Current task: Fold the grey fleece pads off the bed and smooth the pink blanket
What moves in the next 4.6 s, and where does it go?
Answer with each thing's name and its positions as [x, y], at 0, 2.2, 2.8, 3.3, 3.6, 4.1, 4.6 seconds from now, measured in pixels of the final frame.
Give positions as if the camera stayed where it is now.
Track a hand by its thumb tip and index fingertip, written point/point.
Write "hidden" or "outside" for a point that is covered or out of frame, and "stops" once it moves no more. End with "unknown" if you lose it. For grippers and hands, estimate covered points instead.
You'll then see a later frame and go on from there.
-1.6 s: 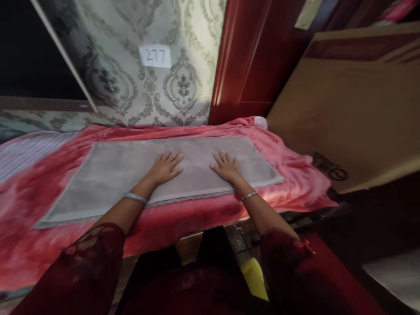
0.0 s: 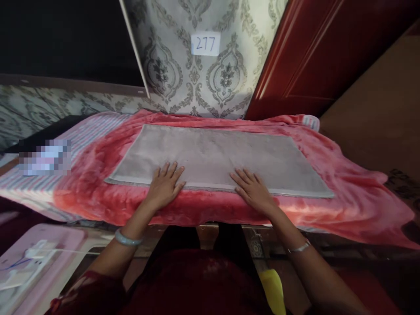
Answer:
grey fleece pad: [215, 159] [224, 162] [254, 160] [241, 162] stops
left hand: [185, 182]/[184, 168] [129, 147]/[131, 150] [234, 152]/[235, 148] [187, 141]/[185, 139] [190, 146]/[188, 143] [193, 150]/[189, 142] [196, 155]/[191, 142]
right hand: [236, 187]/[230, 175] [225, 181]/[222, 170] [242, 146]/[225, 148] [227, 151]/[225, 146] [239, 153]/[237, 145] [239, 154]/[237, 147] [240, 159]/[242, 150]

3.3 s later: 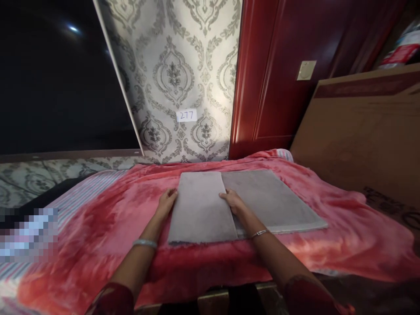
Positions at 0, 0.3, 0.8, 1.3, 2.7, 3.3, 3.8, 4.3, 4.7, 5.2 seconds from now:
grey fleece pad: [233, 204] [236, 204] [235, 202] [235, 203] [236, 207] [236, 203] [238, 202] [206, 209] [208, 211] [208, 211]
left hand: [179, 191]/[178, 188] [183, 195]/[181, 191] [185, 199]/[182, 190] [189, 204]/[184, 190] [189, 203]/[186, 190] [189, 199]/[184, 185] [194, 188]/[194, 186] [160, 191]/[158, 190] [164, 190]/[161, 179] [202, 187]/[202, 179]
right hand: [218, 194]/[216, 189] [230, 194]/[227, 186] [231, 195]/[228, 188] [233, 200]/[233, 190] [219, 190]/[220, 181] [184, 242]/[188, 209] [211, 230]/[200, 209] [159, 234]/[154, 218] [170, 220]/[175, 201] [179, 235]/[183, 213]

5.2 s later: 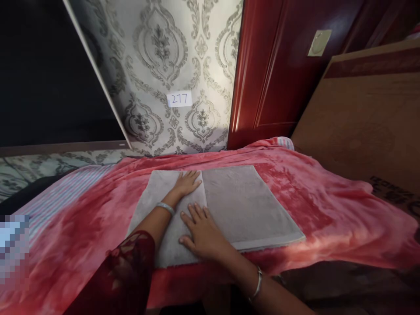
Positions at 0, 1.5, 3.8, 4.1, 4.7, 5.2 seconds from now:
grey fleece pad: [210, 210] [208, 204] [182, 211] [181, 213] [180, 215] [175, 217]
left hand: [199, 182]/[199, 173] [204, 203]/[204, 188] [150, 211]/[152, 198] [154, 209]/[153, 211] [149, 211]/[149, 211] [157, 206]/[154, 192]
right hand: [176, 240]/[180, 214] [273, 202]/[270, 203] [223, 204]/[219, 199] [222, 206]/[218, 200] [220, 206]/[217, 202] [211, 203]/[207, 195]

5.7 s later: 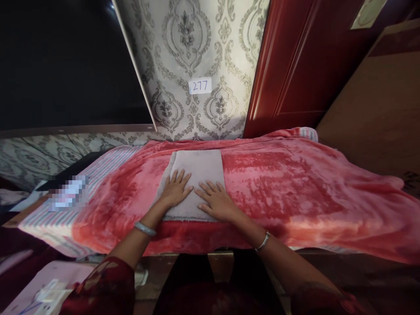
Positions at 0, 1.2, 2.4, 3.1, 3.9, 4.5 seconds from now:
left hand: [190, 187]/[189, 174] [205, 209]/[208, 191] [185, 210]/[188, 193] [213, 223]/[217, 203] [213, 229]/[218, 207] [189, 215]/[189, 197]
right hand: [197, 207]/[194, 191] [203, 162]/[204, 155] [181, 163]/[177, 158] [204, 193]/[196, 188] [203, 162]/[202, 156] [174, 174]/[170, 166]

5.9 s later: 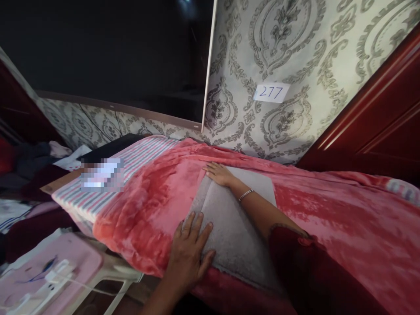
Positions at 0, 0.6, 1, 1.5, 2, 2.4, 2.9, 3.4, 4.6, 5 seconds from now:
grey fleece pad: [233, 223] [233, 223] [233, 223] [245, 227] [251, 215] [270, 241] [368, 313] [280, 234] [277, 216] [277, 216]
left hand: [208, 247]/[212, 225] [209, 246]/[212, 224] [192, 221]/[189, 207] [201, 222]/[194, 202] [203, 212]/[202, 187] [208, 206]/[219, 191] [241, 221]/[236, 209] [237, 172]/[229, 176] [258, 212]/[253, 192] [257, 212]/[249, 191]
right hand: [206, 174]/[202, 168] [210, 193]/[207, 180] [223, 251]/[220, 224] [208, 243]/[208, 209] [236, 231]/[221, 197] outside/[293, 259] unknown

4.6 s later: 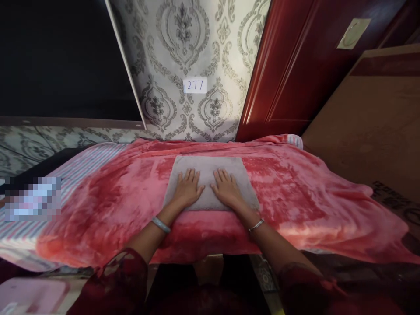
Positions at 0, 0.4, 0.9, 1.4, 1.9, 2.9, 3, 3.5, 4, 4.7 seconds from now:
left hand: [202, 185]/[198, 172] [202, 186]/[196, 172] [190, 177]/[185, 168] [219, 173]/[214, 164] [189, 162]/[185, 157] [193, 198]/[188, 183] [183, 198]/[179, 184] [205, 174]/[205, 165] [211, 167]/[208, 160] [204, 170]/[200, 162]
right hand: [214, 181]/[215, 169] [212, 184]/[214, 172] [225, 171]/[222, 162] [224, 173]/[222, 164] [224, 172]/[222, 164] [228, 185]/[223, 175] [228, 186]/[222, 175] [230, 168]/[228, 159] [223, 166]/[223, 160] [227, 165]/[226, 158]

